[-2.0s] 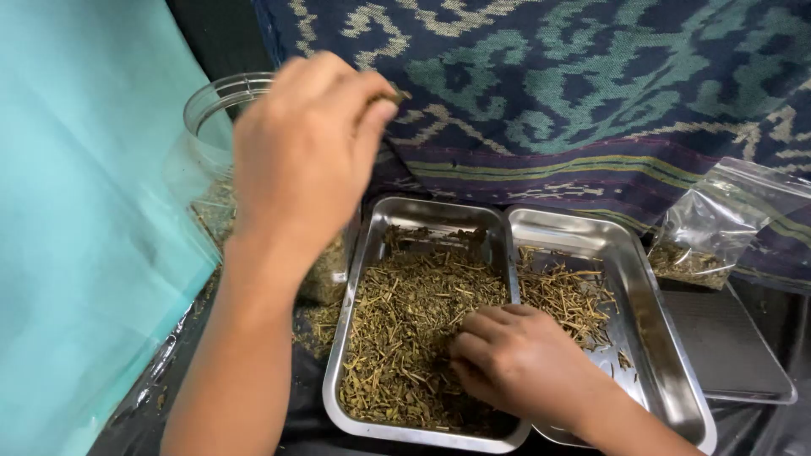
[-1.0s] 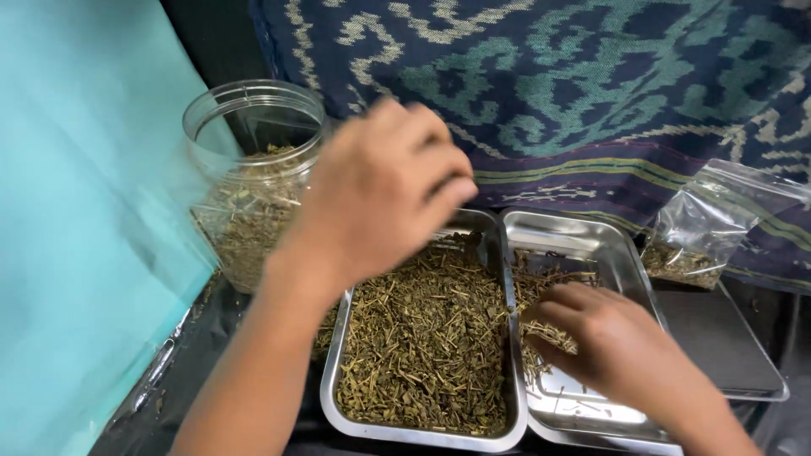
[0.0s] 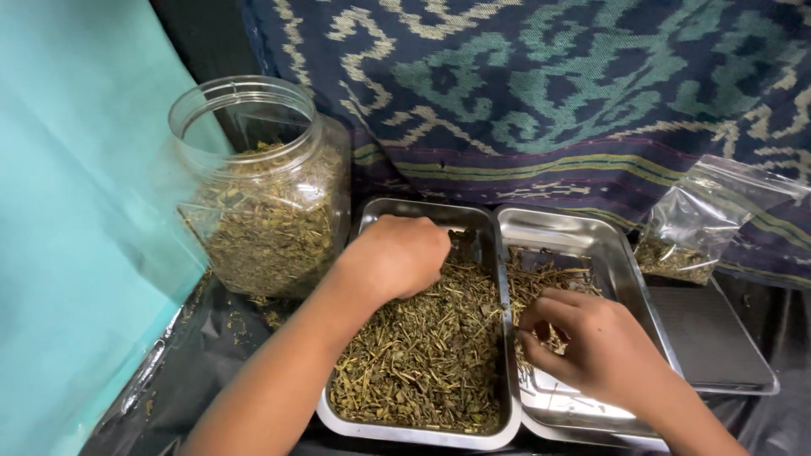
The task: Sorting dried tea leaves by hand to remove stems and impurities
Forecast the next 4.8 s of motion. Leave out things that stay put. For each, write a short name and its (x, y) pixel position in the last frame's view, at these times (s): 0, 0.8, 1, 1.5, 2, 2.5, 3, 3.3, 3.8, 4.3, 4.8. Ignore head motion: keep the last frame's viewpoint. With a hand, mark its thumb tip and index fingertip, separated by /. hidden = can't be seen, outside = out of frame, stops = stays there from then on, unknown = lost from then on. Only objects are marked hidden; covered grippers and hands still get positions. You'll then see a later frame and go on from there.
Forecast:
pinch of dried tea leaves: hidden hidden hidden hidden hidden hidden hidden (459, 198) (279, 90) hidden hidden
left hand: (418, 263)/(410, 270) (428, 264)/(419, 271) (431, 280)/(422, 281) (436, 279)/(426, 279) (419, 258)/(414, 267) (426, 306)/(429, 298) (435, 272)/(437, 280) (447, 186)/(442, 195) (271, 96)/(269, 92) (321, 87)/(304, 80) (413, 128)/(398, 122)
right hand: (527, 344)/(528, 338) (476, 307)/(477, 300) (506, 313)/(514, 302) (588, 333)/(589, 329) (579, 331)/(586, 337) (558, 326)/(564, 330) (568, 328)/(556, 316) (512, 338)/(494, 296) (423, 304)/(421, 289) (530, 340)/(529, 337) (410, 347)/(423, 329)

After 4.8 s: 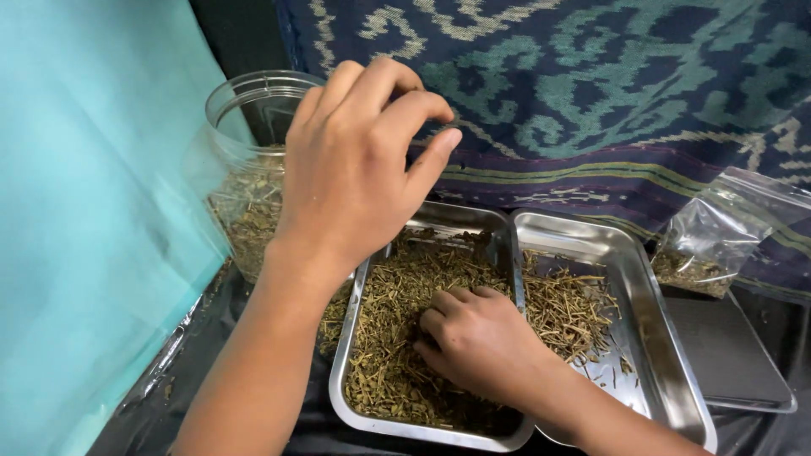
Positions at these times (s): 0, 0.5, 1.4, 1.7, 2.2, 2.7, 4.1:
left hand: (449, 128)/(435, 121) (447, 132)/(433, 126) (449, 130)/(434, 124) (452, 136)/(436, 126) (470, 199)/(466, 188) (465, 234)/(461, 218) (457, 238)/(456, 218)
right hand: (425, 344)/(438, 327) (427, 334)/(435, 328) (394, 304)/(399, 293) (420, 297)/(416, 289) (529, 311)/(535, 310) (562, 325)/(563, 316) (458, 389)/(465, 378)

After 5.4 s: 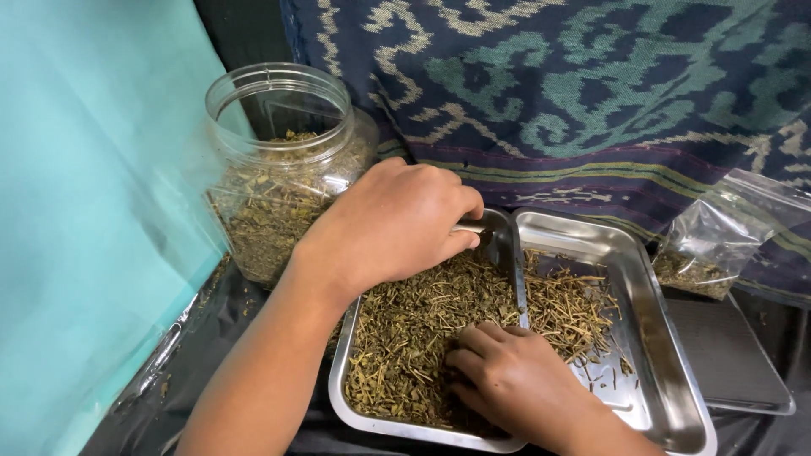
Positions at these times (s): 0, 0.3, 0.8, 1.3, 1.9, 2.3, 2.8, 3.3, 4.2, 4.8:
short pale tea stem: hidden hidden (479, 347) (520, 321) hidden hidden hidden hidden hidden hidden
left hand: (465, 239)/(463, 217) (461, 238)/(463, 218) (465, 243)/(462, 221) (460, 242)/(458, 225) (461, 260)/(458, 256) (452, 285)/(454, 292) (485, 328)/(481, 316) (471, 285)/(469, 286) (433, 290)/(433, 298) (438, 330)/(436, 311)
right hand: (457, 382)/(455, 358) (459, 377)/(466, 366) (493, 360)/(484, 355) (530, 339)/(520, 347) (591, 317)/(584, 304) (564, 326)/(558, 319) (551, 333)/(551, 325) (551, 336)/(545, 323) (556, 339)/(548, 322) (562, 353)/(556, 338)

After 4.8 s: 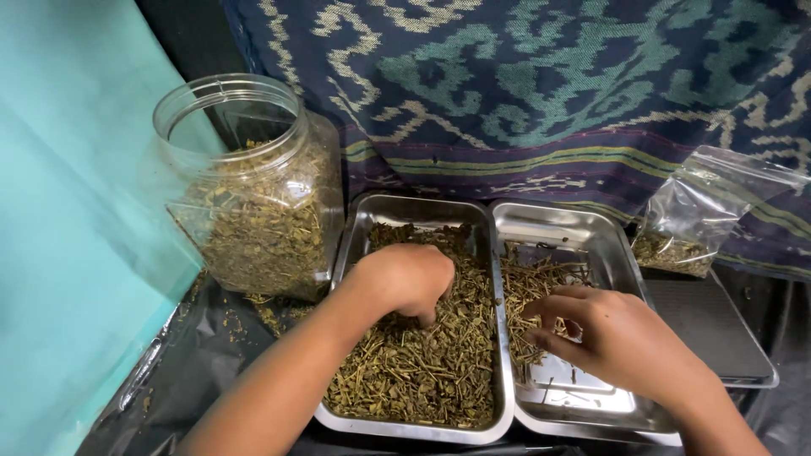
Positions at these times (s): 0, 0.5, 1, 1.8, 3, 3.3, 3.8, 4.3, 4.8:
pinch of dried tea leaves: hidden hidden hidden hidden (324, 93) (285, 70) (242, 74) hidden hidden
left hand: (419, 325)/(417, 306) (451, 303)/(420, 302) (462, 266)/(468, 258) (433, 311)/(430, 293) (332, 87)/(327, 82) (296, 66)/(294, 66) (238, 78)/(238, 63) (336, 70)/(358, 41) (418, 157)/(420, 128)
right hand: (540, 338)/(535, 324) (524, 336)/(518, 321) (520, 336)/(516, 323) (501, 353)/(492, 338) (486, 339)/(471, 328) (555, 319)/(543, 299) (590, 309)/(576, 285) (483, 318)/(464, 292) (469, 318)/(473, 310)

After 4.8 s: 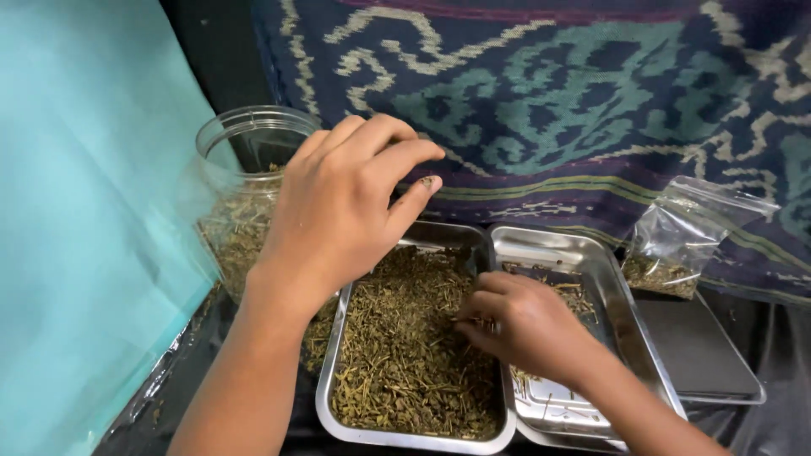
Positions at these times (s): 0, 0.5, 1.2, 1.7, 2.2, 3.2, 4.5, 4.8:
left hand: (427, 177)/(429, 154) (471, 222)/(467, 195) (428, 240)/(418, 249) (413, 251)/(420, 243) (423, 294)/(409, 296) (406, 287)/(391, 296) (402, 305)/(391, 309) (398, 309)/(397, 311)
right hand: (468, 327)/(472, 320) (535, 316)/(524, 290) (400, 267)/(398, 257) (451, 293)/(422, 305) (495, 311)/(492, 303) (477, 313)/(479, 299) (579, 310)/(561, 300) (533, 331)/(517, 311)

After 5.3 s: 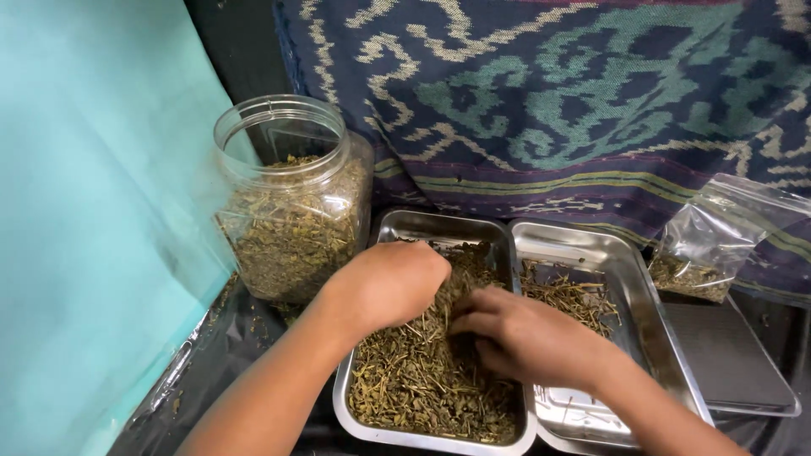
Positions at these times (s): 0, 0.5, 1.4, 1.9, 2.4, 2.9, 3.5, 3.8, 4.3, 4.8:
left hand: (417, 284)/(414, 292) (473, 297)/(448, 300) (445, 299)/(425, 301) (448, 290)/(447, 276) (430, 328)/(439, 302) (429, 318)/(403, 317) (437, 281)/(430, 289) (438, 276)/(431, 275) (439, 288)/(426, 292) (439, 303)/(408, 310)
right hand: (488, 349)/(455, 330) (590, 296)/(565, 284) (558, 325)/(545, 305) (558, 326)/(548, 308) (535, 338)/(525, 317) (536, 337)/(526, 318) (535, 351)/(520, 329) (458, 382)/(447, 357) (545, 342)/(538, 334) (600, 326)/(589, 300)

